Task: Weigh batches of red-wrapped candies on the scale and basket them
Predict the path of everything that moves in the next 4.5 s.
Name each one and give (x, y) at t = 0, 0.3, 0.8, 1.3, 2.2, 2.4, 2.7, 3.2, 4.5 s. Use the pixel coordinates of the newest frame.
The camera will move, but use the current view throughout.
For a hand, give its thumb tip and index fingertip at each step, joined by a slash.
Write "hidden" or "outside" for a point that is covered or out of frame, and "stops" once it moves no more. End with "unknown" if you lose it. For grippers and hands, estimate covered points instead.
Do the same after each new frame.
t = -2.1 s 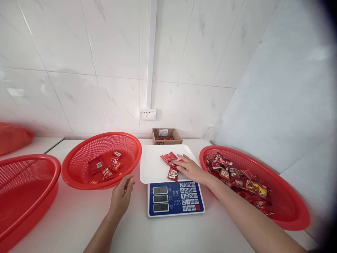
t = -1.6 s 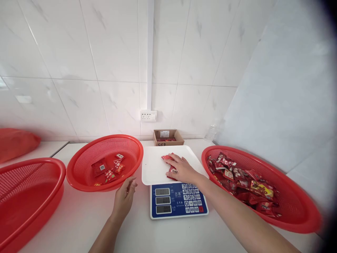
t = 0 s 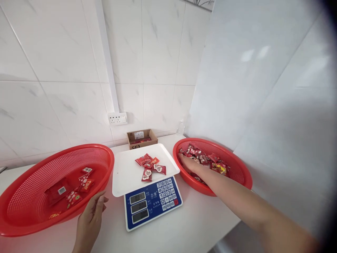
right hand: (178, 163)/(176, 157) (184, 168)/(180, 156) (190, 152)/(186, 152) (193, 161)/(188, 153) (150, 159)/(146, 152) (165, 162)/(163, 156) unknown

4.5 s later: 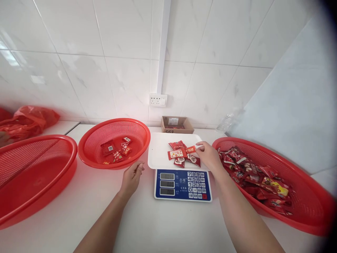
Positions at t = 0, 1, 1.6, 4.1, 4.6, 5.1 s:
red plastic basket: (114, 143) (114, 143) (114, 143) (41, 219) (28, 227) (27, 227)
small red and orange candy: (191, 149) (186, 153) stops
left hand: (142, 165)/(144, 165) (143, 165)/(145, 164) (141, 165)/(144, 165) (62, 150)/(71, 136) (64, 154)/(77, 143) unknown
right hand: (198, 149)/(195, 145) (179, 153)/(179, 144) (181, 157)/(182, 144) unknown

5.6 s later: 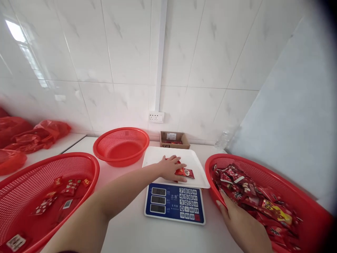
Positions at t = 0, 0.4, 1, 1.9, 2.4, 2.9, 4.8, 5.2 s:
bunch of red-wrapped candies: (181, 171) (182, 167) (126, 146) (117, 152) stops
left hand: (188, 183)/(187, 165) (185, 174)/(180, 167) (138, 142)/(132, 139) (135, 145)/(135, 142) (132, 172)/(133, 169) (134, 175)/(135, 172) stops

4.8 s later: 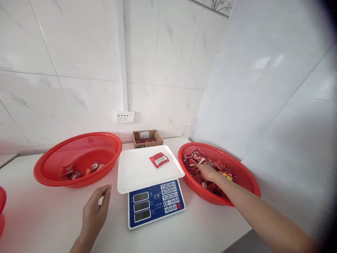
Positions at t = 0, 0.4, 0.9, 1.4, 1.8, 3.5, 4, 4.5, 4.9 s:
large red candy packet with white label: (159, 160) (159, 160) (159, 160) (148, 164) stops
dark red candy with white logo: hidden (189, 155) (161, 173) stops
small red-wrapped candy: hidden (194, 150) (169, 155) hidden hidden (161, 160) stops
right hand: (197, 173)/(193, 169) (187, 152)/(186, 150) (169, 155)/(165, 152) (152, 174)/(150, 162) (146, 174)/(146, 159) unknown

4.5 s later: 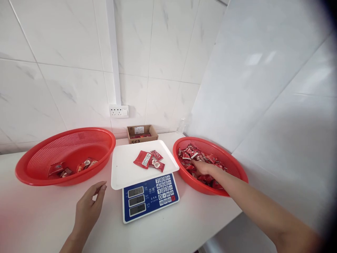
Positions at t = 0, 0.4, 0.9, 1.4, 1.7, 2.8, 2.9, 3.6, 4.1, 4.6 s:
square red-wrapped candy: hidden hidden hidden (154, 164) (149, 159) (160, 156) (162, 158) (156, 161) (152, 157) (153, 166)
right hand: (196, 178)/(189, 167) (187, 162)/(185, 161) (183, 158)/(183, 158) (154, 164)/(152, 162) (154, 151)/(151, 152) (167, 151)/(164, 154) (169, 153)/(166, 153) (163, 160)/(164, 159) (154, 158)/(155, 155) (151, 150)/(150, 150)

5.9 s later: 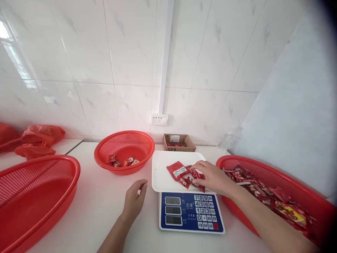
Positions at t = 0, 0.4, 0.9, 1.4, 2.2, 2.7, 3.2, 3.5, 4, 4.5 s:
right hand: (193, 179)/(189, 170) (194, 170)/(189, 162) (198, 169)/(190, 163) (223, 186)/(220, 180) (232, 193)/(233, 182) (238, 203)/(237, 198) (235, 200)/(231, 191) (195, 178)/(189, 175) (213, 165)/(206, 163) (189, 177)/(190, 166)

